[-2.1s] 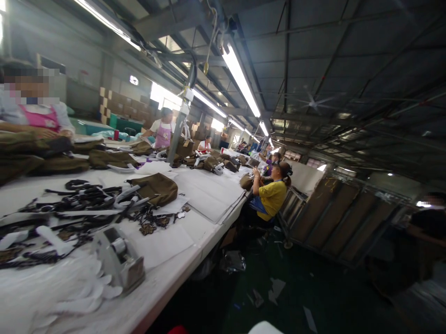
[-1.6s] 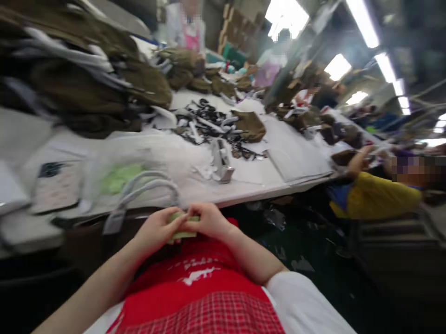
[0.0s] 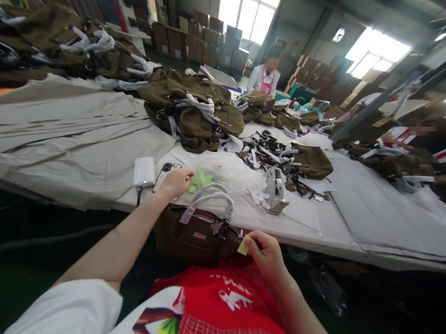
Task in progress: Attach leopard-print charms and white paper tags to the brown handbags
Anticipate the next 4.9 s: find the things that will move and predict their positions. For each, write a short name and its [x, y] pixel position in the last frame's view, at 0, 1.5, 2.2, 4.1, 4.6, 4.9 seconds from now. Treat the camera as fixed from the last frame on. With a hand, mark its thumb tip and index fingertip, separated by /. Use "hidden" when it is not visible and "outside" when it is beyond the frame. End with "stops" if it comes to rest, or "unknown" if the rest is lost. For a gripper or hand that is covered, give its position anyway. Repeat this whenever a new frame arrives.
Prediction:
small green paper tag: [244, 245] [242, 251] [250, 217] hidden hidden hidden
white wrapping paper sheet: [303, 213] [303, 213] [303, 213] [303, 213] [311, 204] [318, 227]
left hand: [192, 178]/[194, 176] [196, 181]/[195, 175] [196, 192]/[196, 194] unknown
right hand: [246, 238]/[247, 248] [244, 242]/[244, 252] [254, 214]/[250, 217] [275, 217]/[273, 217] [322, 221]/[315, 216] [350, 246]/[342, 236]

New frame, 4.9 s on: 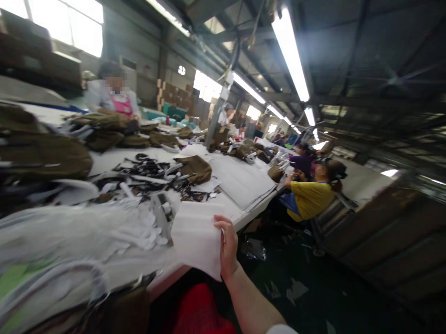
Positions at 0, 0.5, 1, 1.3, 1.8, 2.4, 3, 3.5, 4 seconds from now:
white wrapping paper sheet: [197, 238] outside hidden hidden outside outside outside outside outside
leopard-print charm with cord: hidden hidden outside [86, 330] [92, 314] [102, 312] [95, 318] [96, 318] outside
right hand: [224, 232]/[217, 229] outside outside/[116, 313] outside/[112, 302] [109, 297]/[119, 294] [122, 297]/[128, 287] [106, 327]/[105, 291] outside [137, 287]/[146, 285]

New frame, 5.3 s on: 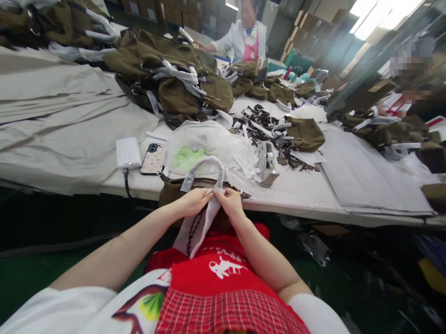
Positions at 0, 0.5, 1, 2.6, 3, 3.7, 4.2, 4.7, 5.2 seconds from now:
white wrapping paper sheet: [195, 227] [197, 224] [202, 224] [202, 222] [207, 221] [196, 224] [202, 207] [202, 194] [206, 197]
left hand: [214, 195]/[216, 200] [220, 189]/[218, 185] [215, 192]/[216, 187] [223, 197]/[221, 199] [224, 198]/[222, 202] [216, 200]/[218, 204] [201, 220]/[202, 202] [195, 195]/[203, 185] [196, 206]/[207, 198]
right hand: [214, 190]/[217, 197] [215, 193]/[218, 199] [220, 190]/[223, 200] [277, 180]/[276, 186] [223, 191]/[224, 199] [215, 202]/[220, 207] [202, 206]/[205, 218] [209, 187]/[212, 196] [208, 195]/[209, 204]

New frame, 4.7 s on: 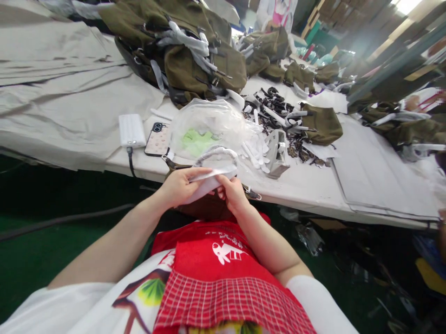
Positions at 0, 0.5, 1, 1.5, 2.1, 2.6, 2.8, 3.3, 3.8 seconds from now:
white wrapping paper sheet: [209, 182] [212, 185] [200, 196] [201, 200] [208, 200] stops
left hand: [202, 182]/[210, 172] [203, 193]/[213, 185] [199, 186]/[205, 188] [215, 193]/[213, 197] [220, 194]/[216, 197] [222, 192]/[218, 195] [223, 193]/[219, 195] [218, 188]/[216, 195] [206, 198]/[206, 199]
right hand: [217, 175]/[219, 184] [214, 183]/[215, 192] [210, 182]/[213, 191] [256, 174]/[253, 180] [288, 164]/[286, 167] [278, 173]/[277, 177] [236, 188]/[236, 193] [213, 192]/[220, 203] [210, 192]/[208, 201]

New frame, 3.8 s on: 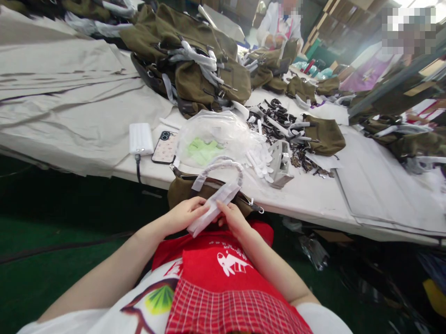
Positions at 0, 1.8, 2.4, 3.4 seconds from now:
right hand: [215, 201]/[212, 210] [301, 175]/[298, 177] [294, 177]/[291, 179] [209, 221]/[216, 233]

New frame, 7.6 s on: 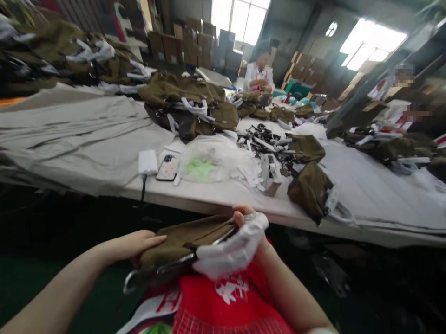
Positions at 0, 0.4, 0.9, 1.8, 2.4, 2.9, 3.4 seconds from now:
brown handbag with wrapped handles: [188, 246] [197, 244] [199, 238] [215, 238] [209, 235] [206, 230] [199, 224]
right hand: [236, 213]/[233, 210] [234, 209]/[231, 214] [240, 222]/[235, 211] [197, 248]/[195, 249] [209, 231]/[209, 229] [197, 240]/[199, 239] [203, 162]/[203, 166]

